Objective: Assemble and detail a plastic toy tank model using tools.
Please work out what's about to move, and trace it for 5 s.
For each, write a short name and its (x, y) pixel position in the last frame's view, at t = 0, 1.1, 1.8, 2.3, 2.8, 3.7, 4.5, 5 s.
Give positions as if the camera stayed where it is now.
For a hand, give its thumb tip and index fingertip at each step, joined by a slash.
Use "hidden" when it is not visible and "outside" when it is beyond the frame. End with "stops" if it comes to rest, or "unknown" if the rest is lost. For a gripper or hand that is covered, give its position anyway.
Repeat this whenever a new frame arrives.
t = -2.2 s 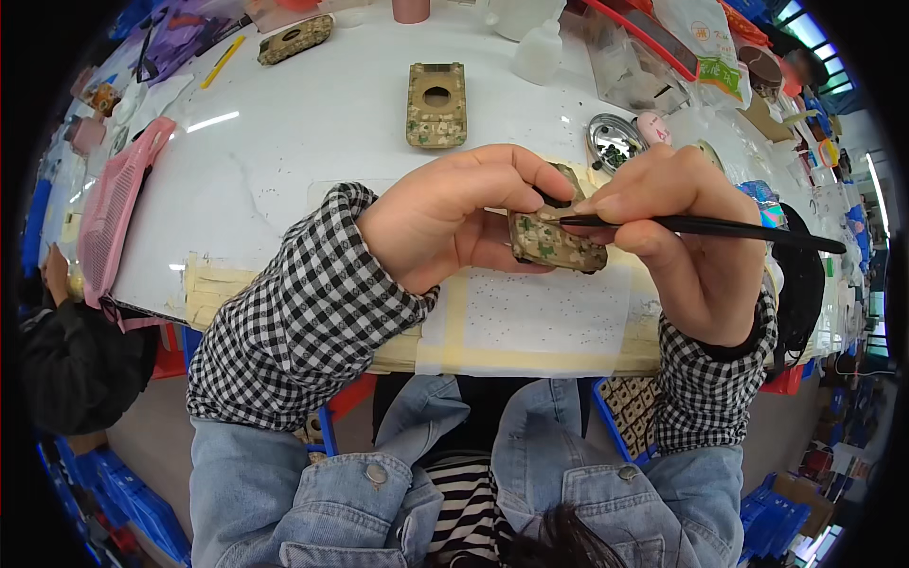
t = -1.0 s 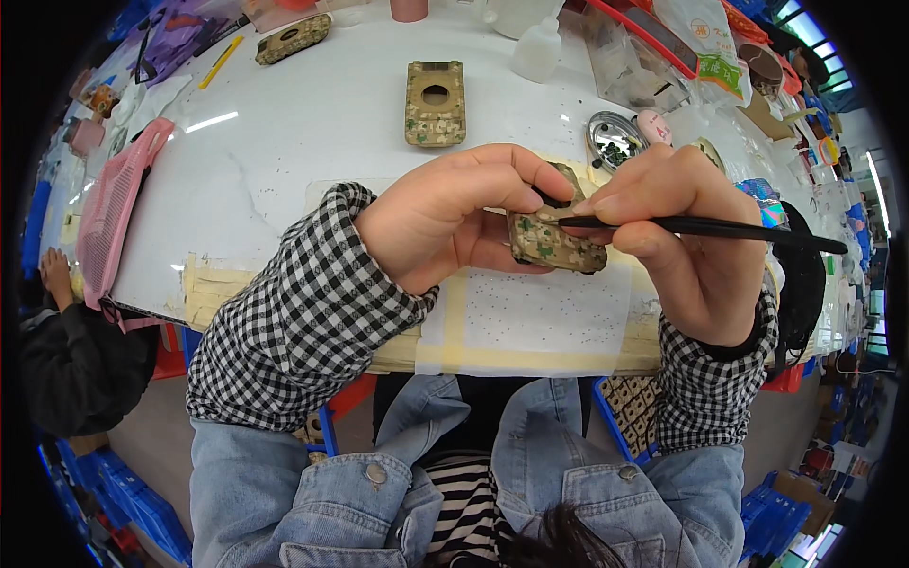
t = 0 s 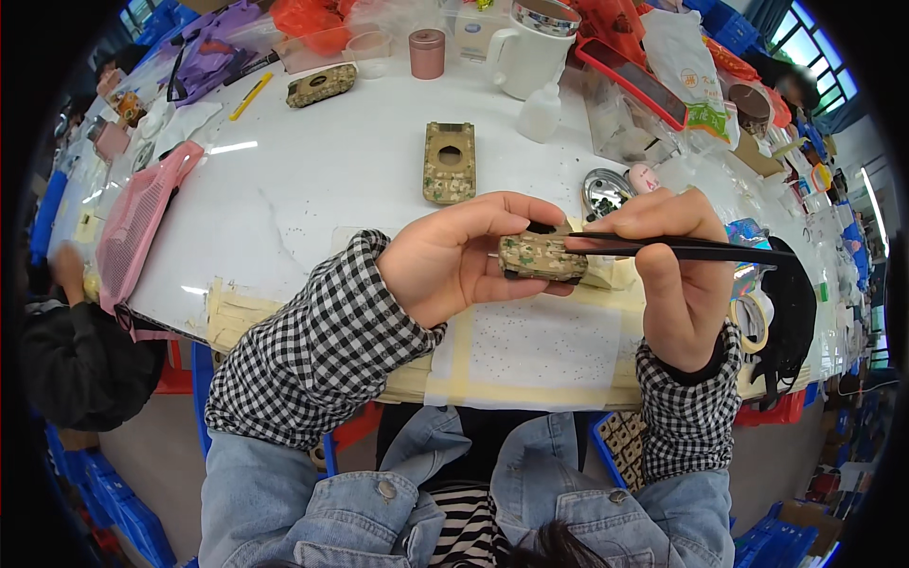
camouflage toy tank hull: (541, 253) (544, 235) (531, 224) (523, 220) (537, 232) (550, 252) stops
black tweezers: (682, 248) (715, 247) (686, 258) (658, 270) (732, 261) (667, 262) stops
thin glue applicator stick: hidden (621, 257) (621, 257) (617, 259) (684, 234) (607, 243) stops
left hand: (514, 213)/(554, 216) (532, 243)/(514, 126) (513, 194)/(522, 162) (492, 187)/(516, 168) (508, 194)/(527, 180) (528, 213)/(536, 193) stops
right hand: (635, 247)/(624, 227) (671, 234)/(681, 195) (652, 236)/(651, 227) (622, 263)/(632, 248) (679, 240)/(686, 224) (614, 239)/(618, 235) (628, 234)/(623, 231) (626, 233)/(618, 231)

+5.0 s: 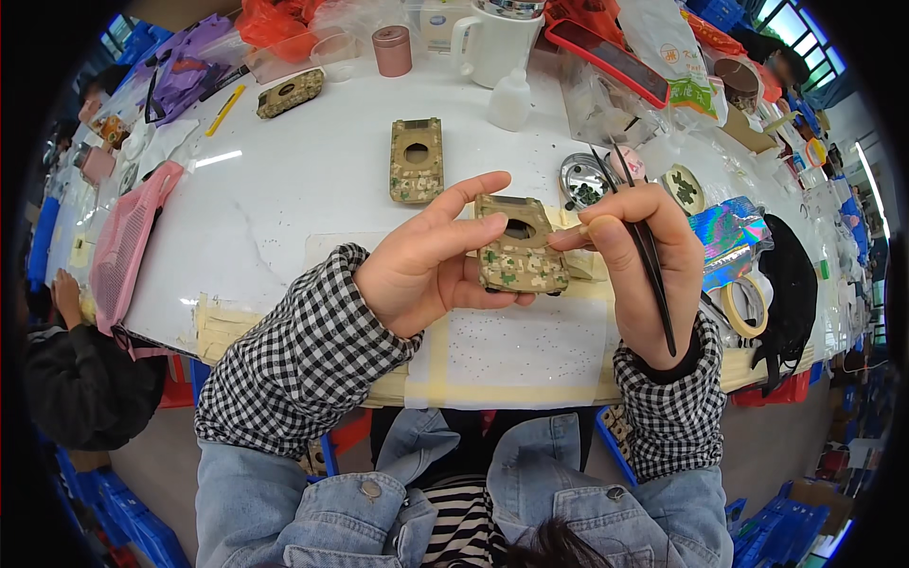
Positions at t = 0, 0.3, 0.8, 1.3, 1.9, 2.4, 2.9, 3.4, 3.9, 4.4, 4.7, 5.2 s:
camouflage toy tank hull: (520, 247) (506, 228) (483, 204) (482, 207) (486, 214) (487, 214) (487, 214) (488, 214) (488, 213) (489, 214) (490, 214) (495, 209)
black tweezers: (643, 247) (694, 256) (664, 280) (630, 332) (620, 322) (619, 323) (619, 322) (619, 321) (618, 320) (618, 320) (621, 317) (664, 300)
thin glue applicator stick: (571, 236) (630, 231) (597, 244) stops
left hand: (492, 212)/(507, 185) (478, 200)/(492, 169) (448, 180)/(471, 149) (452, 185)/(475, 150) (456, 188)/(479, 153) unknown
right hand: (597, 222)/(590, 220) (656, 221)/(656, 221) (627, 258)/(639, 219) (597, 340)/(587, 330) (589, 329)/(576, 324) (590, 328)/(577, 325) (593, 328)/(579, 326) (592, 325)/(579, 323) (592, 324)/(578, 322) (591, 324)/(579, 322) (596, 320)/(583, 318) (657, 288)/(628, 292)

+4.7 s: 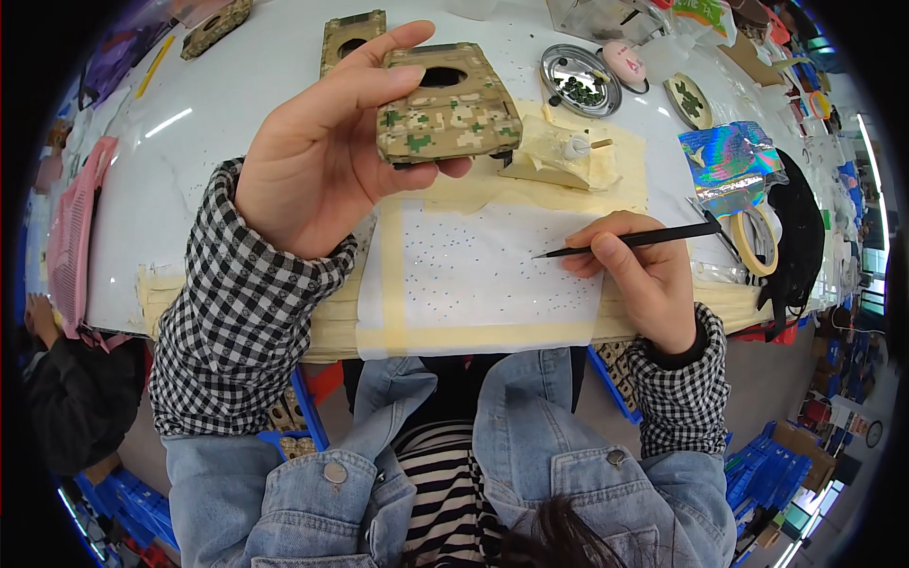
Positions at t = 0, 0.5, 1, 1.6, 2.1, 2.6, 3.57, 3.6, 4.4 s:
camouflage toy tank hull: (449, 105) (455, 95) (488, 164) (493, 179) (489, 180) (490, 181) hidden hidden (488, 191)
black tweezers: (628, 240) (688, 224) (677, 108) (654, 122) (651, 125) (664, 123) stops
left hand: (393, 70)/(435, 34) (401, 58)/(433, 19) (434, 76)/(479, 148) (450, 83)/(470, 166) (454, 86)/(468, 167) (460, 85)/(474, 167) unknown
right hand: (597, 243)/(579, 240) (681, 207)/(641, 210) (646, 96)/(591, 76) (604, 118)/(555, 91) (602, 120)/(556, 101) (625, 109)/(572, 100) (626, 103)/(563, 112) (625, 103)/(562, 112) (644, 96)/(566, 110)

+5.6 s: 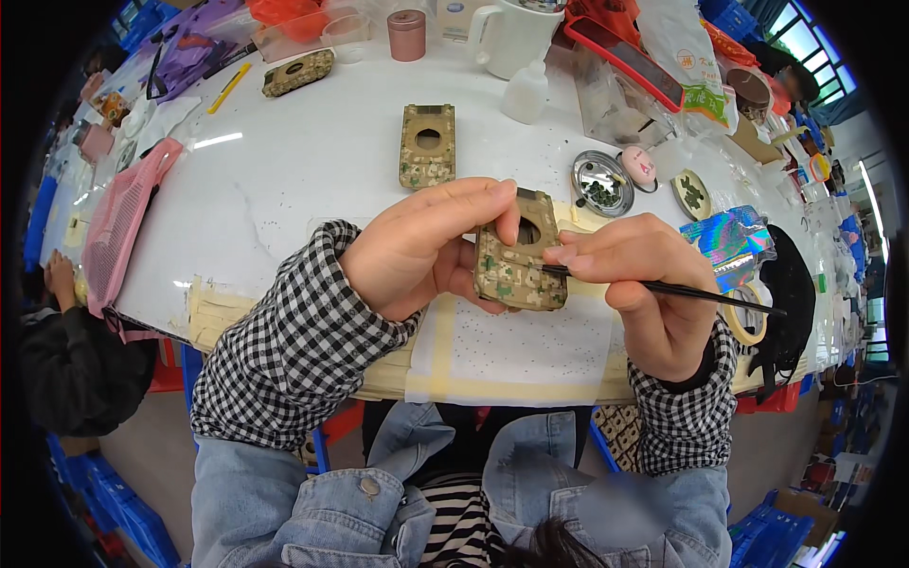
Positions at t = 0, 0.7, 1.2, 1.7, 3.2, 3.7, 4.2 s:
camouflage toy tank hull: (520, 253) (520, 253) (519, 252) (519, 252) (517, 253) (517, 252) (514, 228)
black tweezers: (665, 288) (664, 283) (660, 290) hidden (657, 288) (663, 280) (695, 275)
left hand: (501, 177)/(507, 235) (501, 176)/(506, 236) (502, 177)/(510, 236) (503, 177)/(507, 236) (501, 177)/(501, 234) (497, 178)/(506, 231) (475, 165)/(490, 207)

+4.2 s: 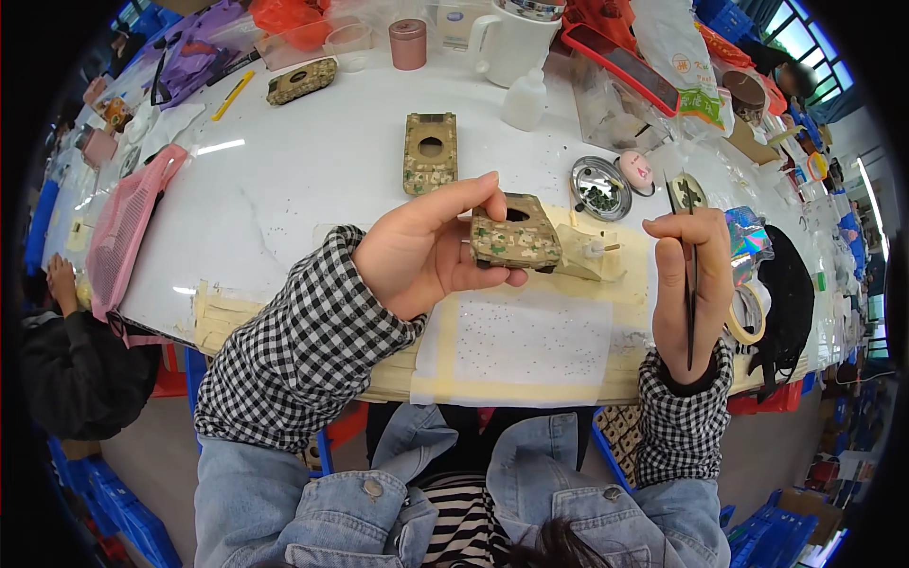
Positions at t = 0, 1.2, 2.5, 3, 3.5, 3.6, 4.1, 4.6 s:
camouflage toy tank hull: (514, 233) (509, 226) (503, 227) (517, 251) (519, 256) (519, 257) (515, 254) (504, 237)
black tweezers: (690, 275) (665, 265) (659, 276) (667, 277) (647, 275) (646, 275) (689, 276) (652, 286)
thin glue applicator stick: (609, 248) (609, 248) (607, 245) (609, 246) (585, 251) (584, 252) (637, 241) (601, 256)
left hand: (476, 173)/(490, 213) (466, 172)/(496, 204) (465, 175)/(494, 208) (492, 189)/(513, 235) (496, 194)/(514, 241) (493, 193)/(515, 239) (490, 189)/(511, 235) (476, 178)/(495, 218)
right hand: (660, 237)/(662, 232) (636, 231)/(644, 230) (623, 249)/(626, 240) (620, 242)/(619, 232) (598, 245)/(601, 242) (597, 244)/(597, 244) (658, 234)/(647, 231) (612, 256)/(630, 224)

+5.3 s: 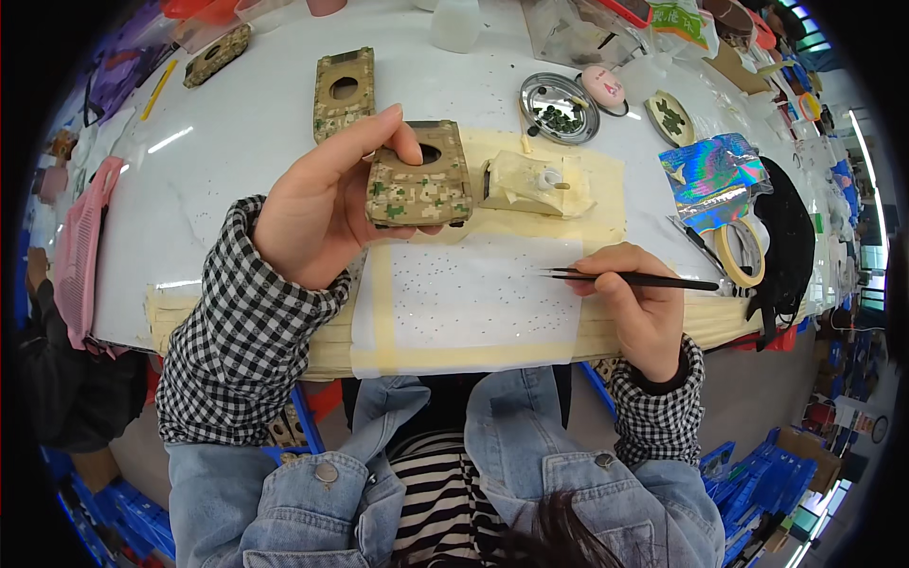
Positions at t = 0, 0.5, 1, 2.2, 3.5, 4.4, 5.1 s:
camouflage toy tank hull: (419, 176) (421, 181) (419, 181) (421, 181) (424, 181) (464, 267) (458, 246)
black tweezers: (631, 278) (629, 319) (623, 318) (631, 301) (642, 290) (626, 295) (624, 265)
left hand: (376, 109)/(405, 151) (374, 115)/(399, 159) (369, 115)/(397, 154) (375, 113)/(401, 158) (378, 114)/(401, 161) (447, 197)/(460, 249) (452, 200)/(468, 225)
right hand: (593, 279)/(584, 265) (586, 309)/(592, 285) (580, 314)/(583, 288) (591, 298)/(593, 282) (605, 288)/(599, 274) (544, 353)/(531, 260) (540, 291)/(533, 216)

